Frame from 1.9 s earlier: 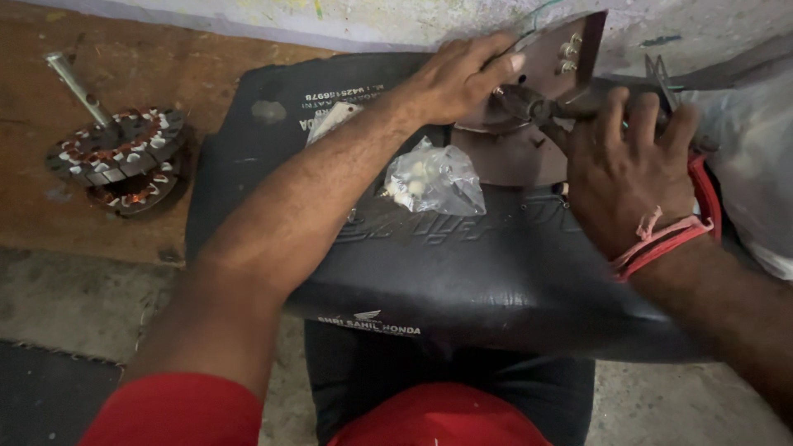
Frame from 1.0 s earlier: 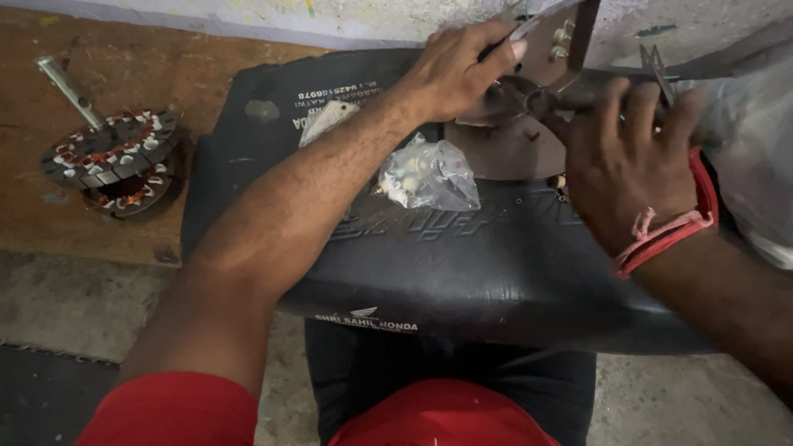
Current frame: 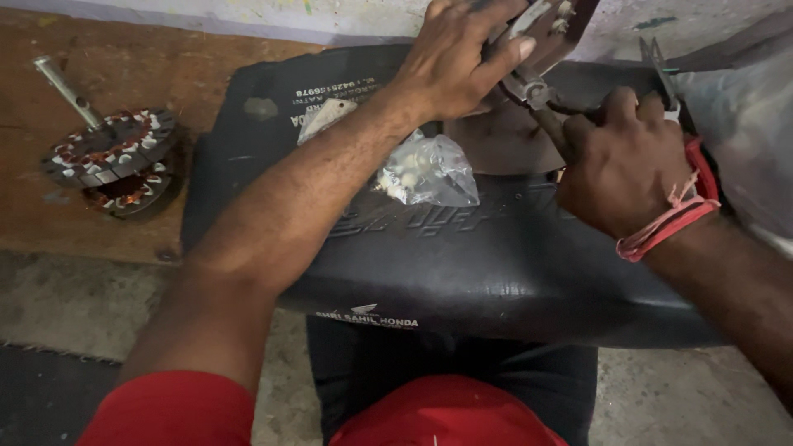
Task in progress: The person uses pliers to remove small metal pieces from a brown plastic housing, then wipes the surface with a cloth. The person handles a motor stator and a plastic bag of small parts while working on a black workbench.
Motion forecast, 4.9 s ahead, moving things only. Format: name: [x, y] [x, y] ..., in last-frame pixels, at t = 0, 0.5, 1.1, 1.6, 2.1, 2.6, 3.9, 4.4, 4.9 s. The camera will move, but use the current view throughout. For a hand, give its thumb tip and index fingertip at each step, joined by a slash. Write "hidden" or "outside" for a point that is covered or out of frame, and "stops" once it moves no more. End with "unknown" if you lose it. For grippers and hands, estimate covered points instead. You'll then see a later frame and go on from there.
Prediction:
brown iron housing: [540, 35] [545, 36] [545, 38] [470, 38] [375, 44] [361, 62] [385, 40] stops
combination pliers with olive handles: [540, 99] [540, 99] [537, 105] [664, 130] [667, 123] [663, 132] hidden hidden hidden
plastic bag of small white parts: [426, 172] [426, 172] [426, 172] [426, 172] [426, 172] [426, 172] [562, 62] [476, 67] [392, 84]
left hand: [525, 49]/[520, 4] [524, 49]/outside [522, 51]/[518, 8] [438, 1]/[423, 25] outside/[329, 8] [341, 44]/[345, 19] [415, 36]/[408, 10] [447, 43]/[445, 36] [375, 45]/[384, 41]
right hand: [575, 167]/[573, 134] [576, 171]/[567, 137] [564, 172]/[549, 133] [643, 171]/[657, 150] [656, 183]/[681, 148] [629, 170]/[648, 159] [599, 31]/[583, 41] [539, 48]/[532, 44] [529, 54]/[525, 52]

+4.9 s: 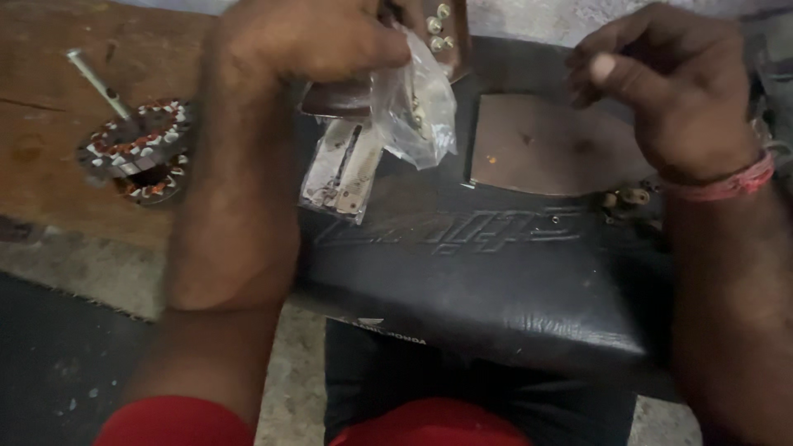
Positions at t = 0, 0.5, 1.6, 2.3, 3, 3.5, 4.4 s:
plastic bag of small white parts: [414, 102] [395, 89] stops
slotted mica heating element: [343, 166] [343, 166] [270, 188] [683, 34] [638, 19] [627, 13] [628, 10]
clear flat plastic sleeve: [343, 166] [343, 166] [270, 188] [683, 34] [638, 19] [623, 13] [613, 10]
right hand: [600, 57]/[596, 54] [554, 96]/[557, 85] [565, 96]/[573, 75] [746, 8]/outside [697, 23]/[708, 3] outside outside

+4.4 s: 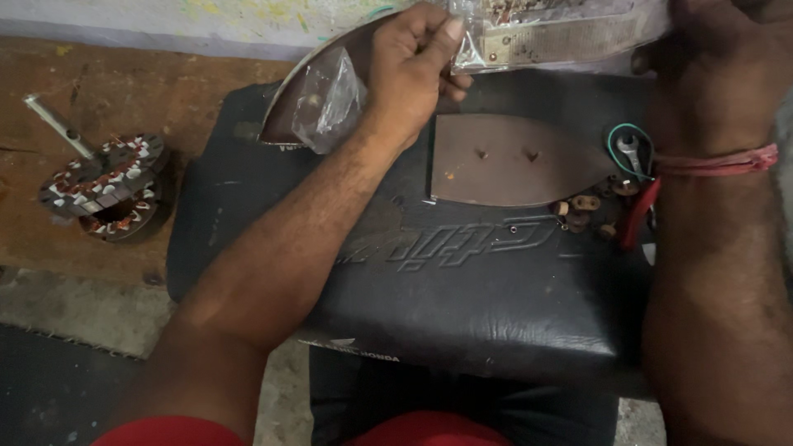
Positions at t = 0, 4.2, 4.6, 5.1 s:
slotted mica heating element: [558, 30] [374, 243] stops
clear flat plastic sleeve: [545, 30] [242, 94] stops
small green-backed sandpaper piece: hidden [429, 165] [527, 119] [525, 126]
left hand: [457, 23]/[463, 37] [415, 26]/[409, 12] [527, 152]/[539, 111] [520, 130]/[529, 111]
right hand: [688, 2]/[678, 1] [454, 179]/[436, 168] [555, 119]/[564, 116] [530, 140]/[540, 118]

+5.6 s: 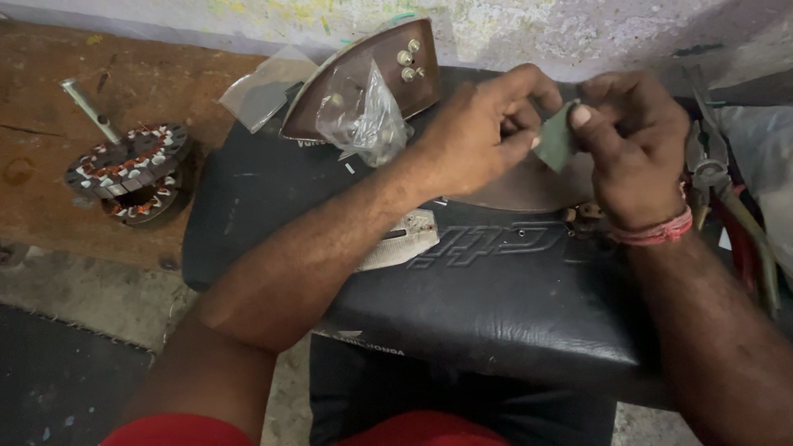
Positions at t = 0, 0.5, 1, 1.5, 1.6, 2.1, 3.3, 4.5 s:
small green-backed sandpaper piece: [556, 138] [570, 128] hidden hidden hidden hidden hidden hidden
left hand: [537, 136]/[549, 112] [517, 156]/[533, 112] [477, 214]/[499, 92] [475, 211]/[496, 92] [476, 212]/[495, 91] [477, 211]/[492, 89] [475, 210]/[488, 84] [471, 214]/[483, 88]
right hand: [578, 115]/[586, 109] [581, 130]/[594, 109] [581, 157]/[604, 133] [555, 150]/[585, 136] [529, 142]/[558, 129] [517, 132]/[535, 118] [534, 146]/[554, 132] [551, 142]/[571, 129]

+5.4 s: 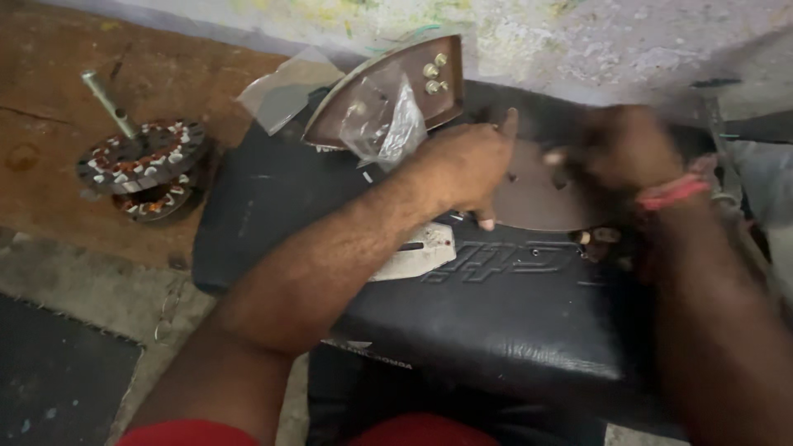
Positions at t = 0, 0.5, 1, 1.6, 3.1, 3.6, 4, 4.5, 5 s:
small green-backed sandpaper piece: hidden hidden hidden [522, 131] [496, 198] [504, 191] [511, 184] hidden hidden
left hand: [487, 230]/[504, 106] [484, 231]/[502, 108] [487, 228]/[500, 110] [531, 147]/[543, 118] [487, 223]/[487, 196] [515, 247]/[499, 176] [530, 253]/[498, 175] [524, 282]/[495, 171] [528, 287]/[495, 176]
right hand: [551, 162]/[572, 152] [537, 163]/[559, 152] [527, 160]/[544, 150] [548, 139]/[547, 147] [517, 238]/[523, 133] [520, 240]/[527, 125] stops

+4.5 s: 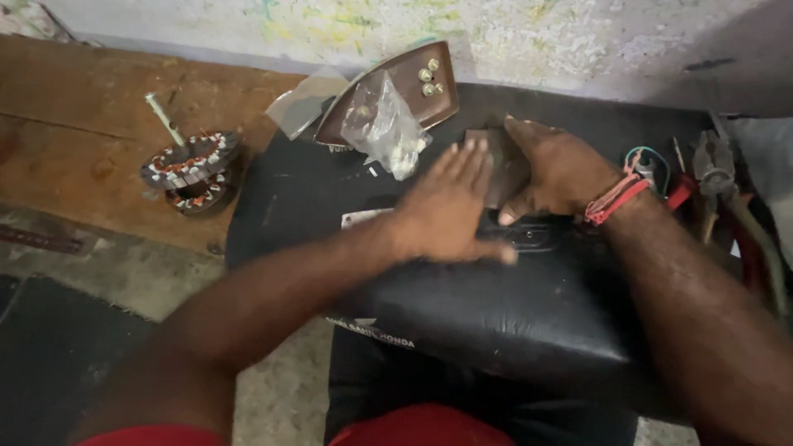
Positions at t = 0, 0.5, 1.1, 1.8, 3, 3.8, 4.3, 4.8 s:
small green-backed sandpaper piece: hidden hidden [486, 188] hidden [502, 149] [485, 174] [485, 174] [487, 189]
left hand: [508, 262]/[479, 161] [511, 266]/[478, 165] [497, 282]/[472, 182] [520, 235]/[484, 135] [513, 259]/[485, 149] [505, 279]/[475, 169] [507, 274]/[474, 169] [508, 285]/[475, 176]

